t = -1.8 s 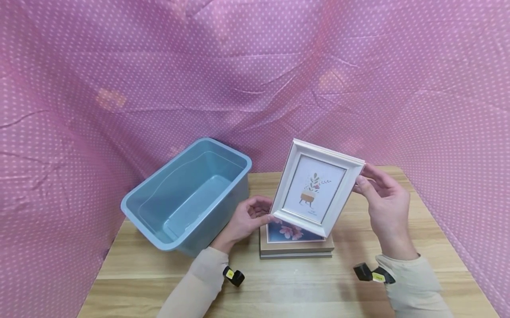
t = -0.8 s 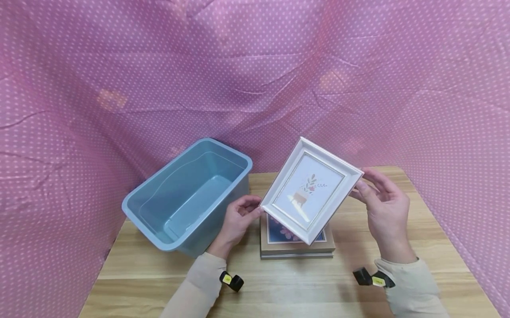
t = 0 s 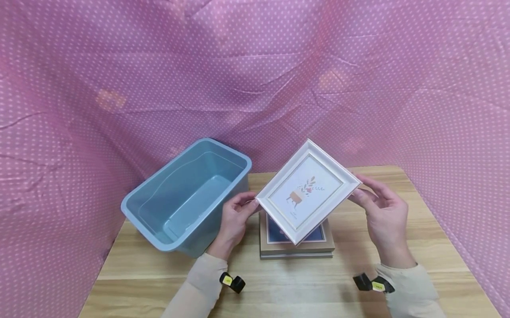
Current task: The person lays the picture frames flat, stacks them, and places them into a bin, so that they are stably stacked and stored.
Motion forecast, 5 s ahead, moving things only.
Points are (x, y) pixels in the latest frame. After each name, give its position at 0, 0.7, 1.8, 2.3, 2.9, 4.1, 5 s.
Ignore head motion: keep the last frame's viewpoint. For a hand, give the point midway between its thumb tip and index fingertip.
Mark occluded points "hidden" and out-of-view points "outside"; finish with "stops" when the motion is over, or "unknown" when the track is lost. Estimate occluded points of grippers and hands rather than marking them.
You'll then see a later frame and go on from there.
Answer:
white picture frame with deer print: (308, 192) (305, 195) (300, 204) (299, 207) (298, 211) (296, 217) (296, 218)
left hand: (254, 198) (250, 193) (251, 188) (254, 187) (256, 190) (257, 196) (246, 204)
right hand: (352, 184) (349, 198) (340, 221) (336, 229) (334, 233) (330, 240) (337, 204)

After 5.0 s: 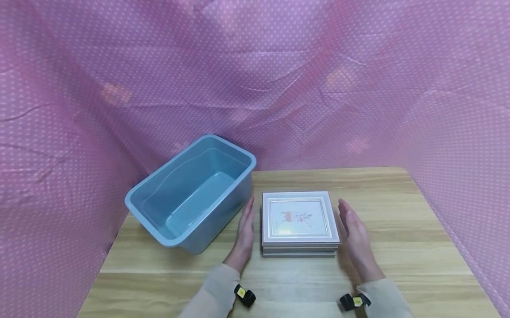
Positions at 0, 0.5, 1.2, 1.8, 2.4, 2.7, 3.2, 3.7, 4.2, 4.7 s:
white picture frame with deer print: (299, 217) (299, 217) (298, 219) (299, 217) (299, 211) (300, 208) (299, 205) (301, 195) (298, 182) (289, 168)
wooden picture frame with blue floral print: (300, 250) (300, 250) (300, 250) (300, 250) (300, 244) (300, 241) (301, 239) (304, 234) (302, 225) (297, 213)
pale gray picture frame: (300, 254) (300, 254) (299, 255) (299, 256) (299, 251) (299, 248) (299, 245) (301, 241) (300, 231) (295, 220)
left hand: (249, 202) (255, 207) (255, 207) (257, 203) (257, 196) (256, 194) (254, 191) (253, 182) (246, 170) (233, 159)
right hand: (341, 205) (331, 203) (327, 208) (331, 206) (333, 198) (333, 194) (333, 189) (336, 178) (334, 162) (323, 144)

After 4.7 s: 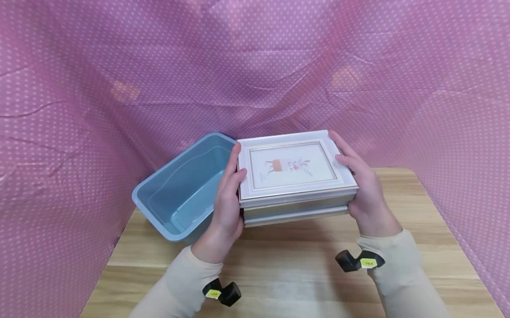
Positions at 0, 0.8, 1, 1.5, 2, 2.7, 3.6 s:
white picture frame with deer print: (292, 166) (266, 148) (260, 145) (241, 140) (216, 143) (192, 149) (185, 158)
wooden picture frame with blue floral print: (297, 208) (276, 187) (272, 186) (256, 180) (233, 181) (212, 182) (205, 185)
pale gray picture frame: (297, 217) (277, 199) (273, 196) (259, 191) (236, 191) (216, 191) (210, 193)
left hand: (237, 156) (208, 145) (201, 145) (181, 143) (158, 148) (145, 158) (147, 170)
right hand: (327, 143) (298, 121) (292, 117) (271, 109) (245, 112) (217, 117) (206, 132)

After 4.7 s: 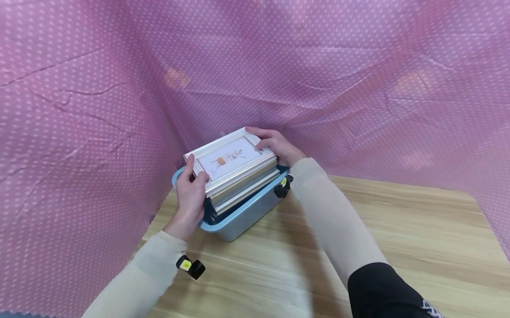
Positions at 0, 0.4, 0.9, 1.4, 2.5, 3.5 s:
white picture frame with deer print: (229, 159) (230, 160) (232, 162) (232, 165) (239, 185) (239, 185)
left hand: (195, 165) (197, 167) (204, 168) (205, 172) (210, 172) (226, 174)
right hand: (248, 138) (247, 142) (248, 146) (247, 148) (247, 146) (284, 148)

